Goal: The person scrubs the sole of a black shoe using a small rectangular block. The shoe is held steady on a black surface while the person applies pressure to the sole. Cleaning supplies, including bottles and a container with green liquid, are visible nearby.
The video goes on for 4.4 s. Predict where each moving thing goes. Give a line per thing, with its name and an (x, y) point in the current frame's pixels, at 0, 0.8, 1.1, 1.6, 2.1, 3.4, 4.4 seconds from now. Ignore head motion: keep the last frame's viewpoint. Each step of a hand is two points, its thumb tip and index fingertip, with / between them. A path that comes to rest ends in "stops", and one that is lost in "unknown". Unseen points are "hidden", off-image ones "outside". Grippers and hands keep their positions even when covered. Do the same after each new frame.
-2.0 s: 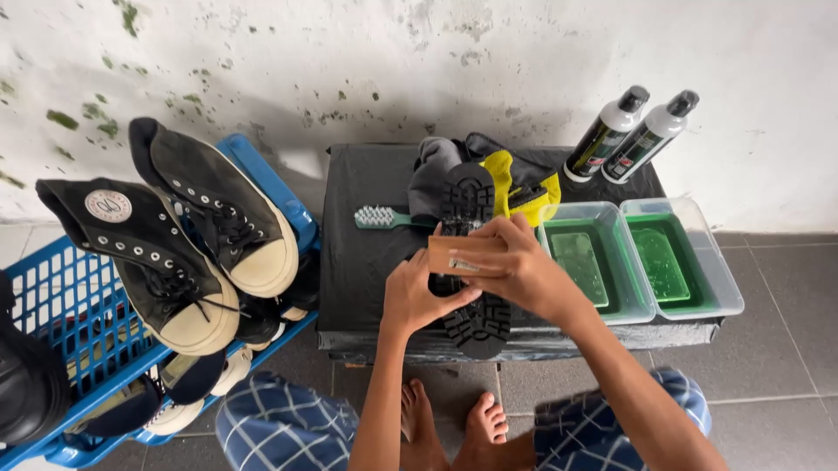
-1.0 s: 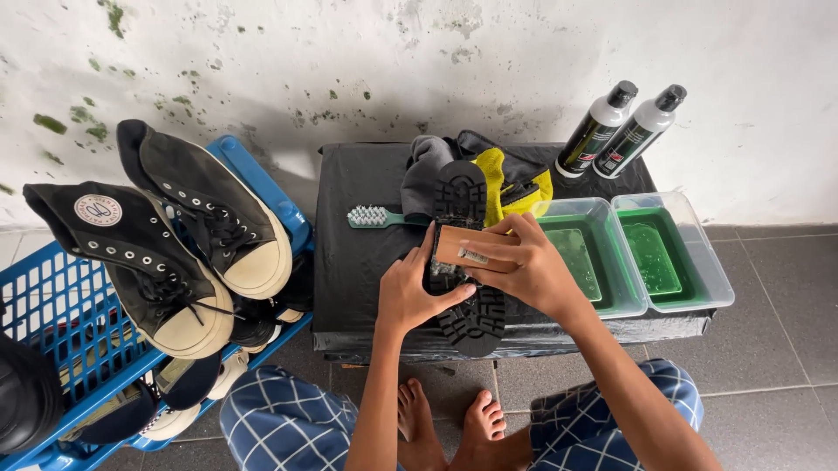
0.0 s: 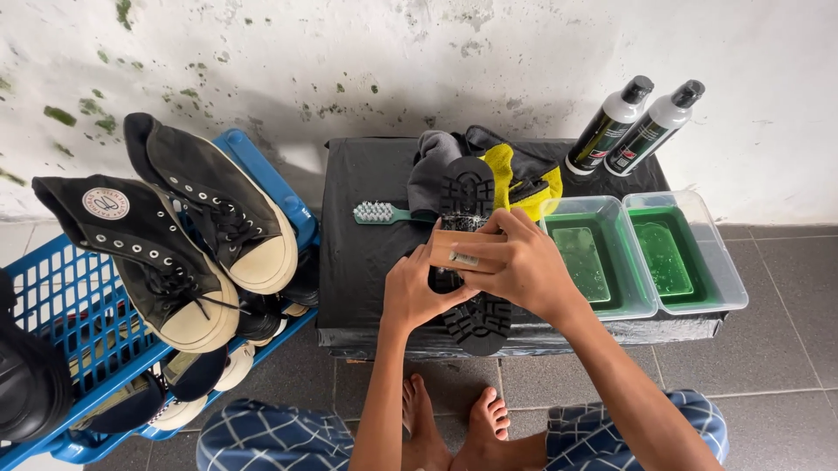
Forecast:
wooden block brush with barcode sticker: (469, 250) (475, 241) (493, 241) (487, 238) (470, 249) (499, 250) (473, 231)
right hand: (466, 270)/(457, 249) (470, 256)/(461, 239) (486, 256)/(481, 238) (476, 259)/(478, 235) (462, 272)/(456, 245) (499, 283)/(495, 257) (468, 249)/(462, 229)

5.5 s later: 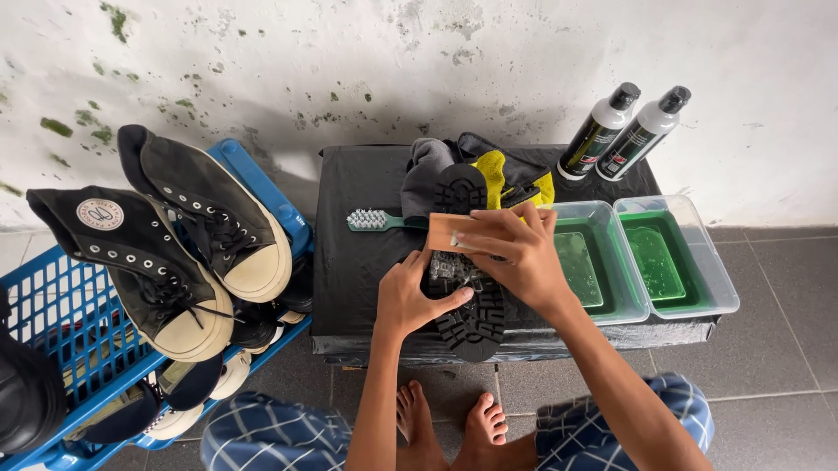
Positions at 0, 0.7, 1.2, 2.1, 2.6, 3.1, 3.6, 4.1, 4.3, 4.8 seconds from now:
wooden block brush with barcode sticker: (467, 234) (483, 235) (470, 250) (463, 248) (480, 259) (485, 250) (474, 245) (465, 238) (465, 254) (469, 248)
left hand: (472, 296)/(440, 239) (472, 297)/(432, 229) (471, 296)/(431, 226) (468, 294)/(442, 252) (472, 297)/(435, 227) (473, 299)/(436, 229) (473, 294)/(434, 225) (468, 294)/(436, 233) (472, 295)/(433, 223) (472, 295)/(426, 220)
right hand: (468, 245)/(457, 239) (480, 248)/(476, 243) (469, 270)/(464, 252) (459, 272)/(457, 251) (481, 288)/(473, 257) (484, 275)/(475, 251) (472, 267)/(465, 248) (466, 262)/(459, 238) (474, 280)/(461, 254) (471, 273)/(462, 245)

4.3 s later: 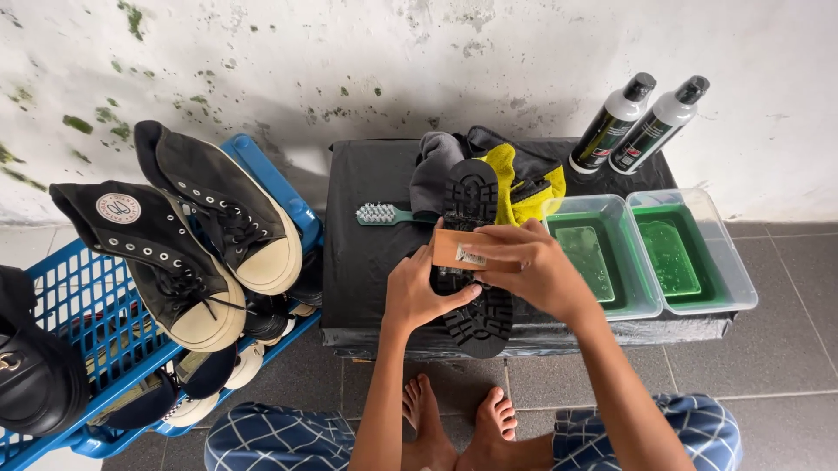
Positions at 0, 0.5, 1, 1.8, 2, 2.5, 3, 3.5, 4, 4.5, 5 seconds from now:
wooden block brush with barcode sticker: (474, 251) (478, 246) (485, 252) (480, 251) (486, 252) (487, 241) (495, 232) (503, 242) (499, 242) (493, 252) (494, 245)
right hand: (483, 277)/(470, 252) (480, 271)/(471, 243) (492, 278)/(478, 249) (488, 276)/(477, 254) (497, 275)/(484, 259) (498, 261)/(483, 243) (508, 252)/(492, 236) (515, 269)/(500, 237) (511, 270)/(493, 234) (507, 277)/(484, 244) (506, 273)/(488, 235)

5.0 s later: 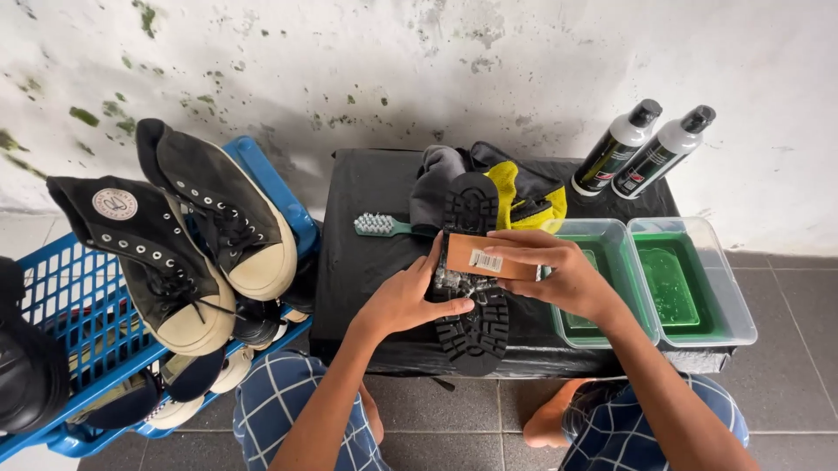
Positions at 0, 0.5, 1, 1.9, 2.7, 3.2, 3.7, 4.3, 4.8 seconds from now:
wooden block brush with barcode sticker: (492, 258) (483, 254) (485, 256) (485, 267) (483, 262) (484, 264) (480, 269) (481, 260) (485, 264)
right hand: (503, 286)/(487, 247) (493, 284)/(478, 246) (496, 286)/(482, 252) (495, 297)/(482, 266) (494, 293)/(481, 260) (492, 295)/(482, 261) (489, 298)/(476, 266) (490, 289)/(480, 258) (493, 293)/(484, 258)

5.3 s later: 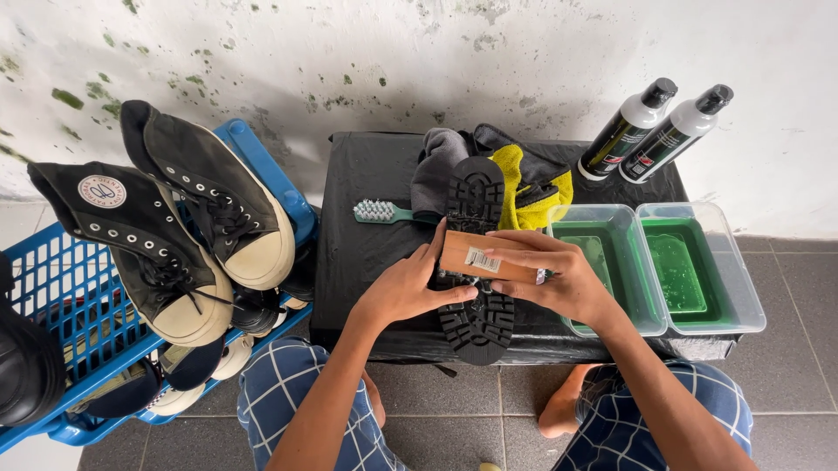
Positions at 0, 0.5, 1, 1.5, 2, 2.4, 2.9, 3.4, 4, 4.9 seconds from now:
wooden block brush with barcode sticker: (488, 256) (484, 263) (489, 257) (493, 237) (498, 231) (507, 236) (524, 241) (528, 248) (524, 243) (524, 241)
right hand: (496, 288)/(486, 252) (492, 293)/(481, 260) (497, 286)/(488, 253) (509, 252)/(488, 247) (517, 239)/(495, 239) (522, 252)/(502, 237) (541, 260)/(523, 240) (537, 279)/(521, 248) (532, 275)/(521, 233) (534, 272)/(522, 233)

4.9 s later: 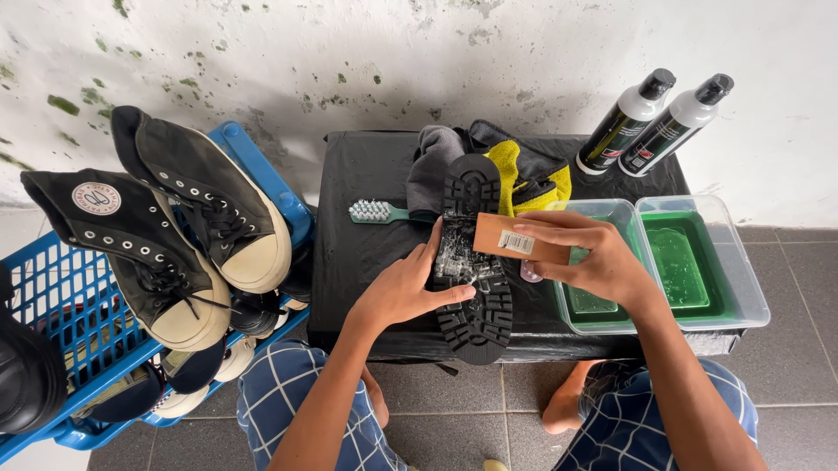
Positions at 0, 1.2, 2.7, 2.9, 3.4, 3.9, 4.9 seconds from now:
right hand: (531, 270)/(519, 231) (538, 268)/(518, 228) (535, 266)/(519, 227) (524, 279)/(510, 238) (526, 267)/(516, 227) (519, 278)/(508, 239) (516, 260)/(512, 225)

